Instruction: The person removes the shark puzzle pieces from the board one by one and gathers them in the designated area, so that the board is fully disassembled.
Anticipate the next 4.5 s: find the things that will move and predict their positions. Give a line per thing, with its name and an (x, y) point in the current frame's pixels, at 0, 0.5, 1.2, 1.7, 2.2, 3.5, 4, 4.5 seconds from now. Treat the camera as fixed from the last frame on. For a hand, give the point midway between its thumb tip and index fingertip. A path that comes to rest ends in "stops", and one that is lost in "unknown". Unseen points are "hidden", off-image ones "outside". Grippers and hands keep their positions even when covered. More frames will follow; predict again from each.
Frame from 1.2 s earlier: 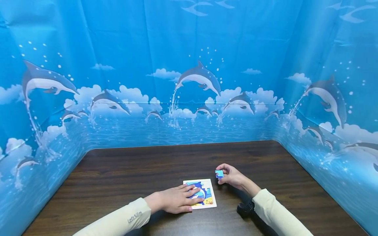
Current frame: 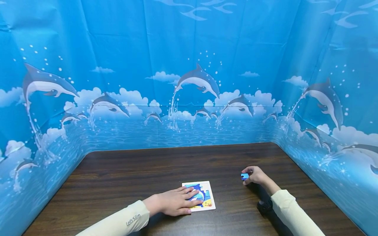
right hand: (239, 180) (234, 175) (211, 164) (202, 167) (198, 169) (192, 190) stops

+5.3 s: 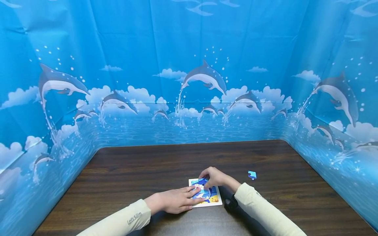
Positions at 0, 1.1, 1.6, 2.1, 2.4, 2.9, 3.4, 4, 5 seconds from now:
dark blue edge puzzle piece: (203, 182) (218, 170) (233, 168) (237, 174) stops
right hand: (196, 185) (213, 172) (228, 170) (231, 176) (230, 175) (231, 176) (226, 159) (216, 162) (191, 172)

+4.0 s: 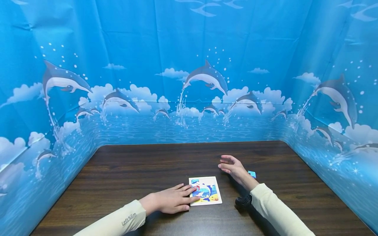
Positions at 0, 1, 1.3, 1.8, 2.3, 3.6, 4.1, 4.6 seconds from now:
blue and white corner puzzle piece: (196, 182) (196, 182) (196, 182) (195, 183) (194, 182) (193, 166) (196, 166) (214, 165)
right hand: (216, 161) (191, 170) (189, 180) (190, 186) (188, 186) (188, 169) (190, 169) (208, 167)

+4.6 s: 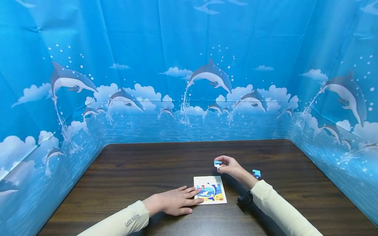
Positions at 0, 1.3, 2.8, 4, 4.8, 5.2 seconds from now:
blue and white corner puzzle piece: (218, 164) (227, 171) stops
right hand: (212, 165) (221, 174) (217, 162) (212, 183) (208, 188) (208, 188)

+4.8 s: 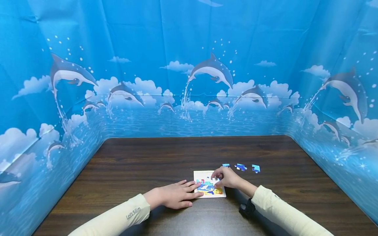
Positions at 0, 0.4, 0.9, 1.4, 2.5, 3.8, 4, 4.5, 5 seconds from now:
blue patterned edge puzzle piece: (217, 183) (217, 182) (217, 181) (216, 176) (257, 180) stops
right hand: (208, 183) (208, 183) (210, 184) (208, 178) (250, 182) (238, 170) (229, 170) (208, 172) (205, 177)

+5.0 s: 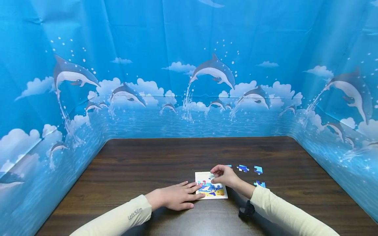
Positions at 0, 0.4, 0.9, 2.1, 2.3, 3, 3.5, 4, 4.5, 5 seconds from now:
white and turquoise puzzle piece: (210, 186) (209, 185) (210, 184) (210, 184) (209, 183) (210, 183) (213, 178) (229, 176) (241, 178) (244, 181)
right hand: (206, 178) (205, 184) (204, 185) (204, 184) (204, 184) (203, 185) (206, 177) (221, 177) (234, 179) (237, 181)

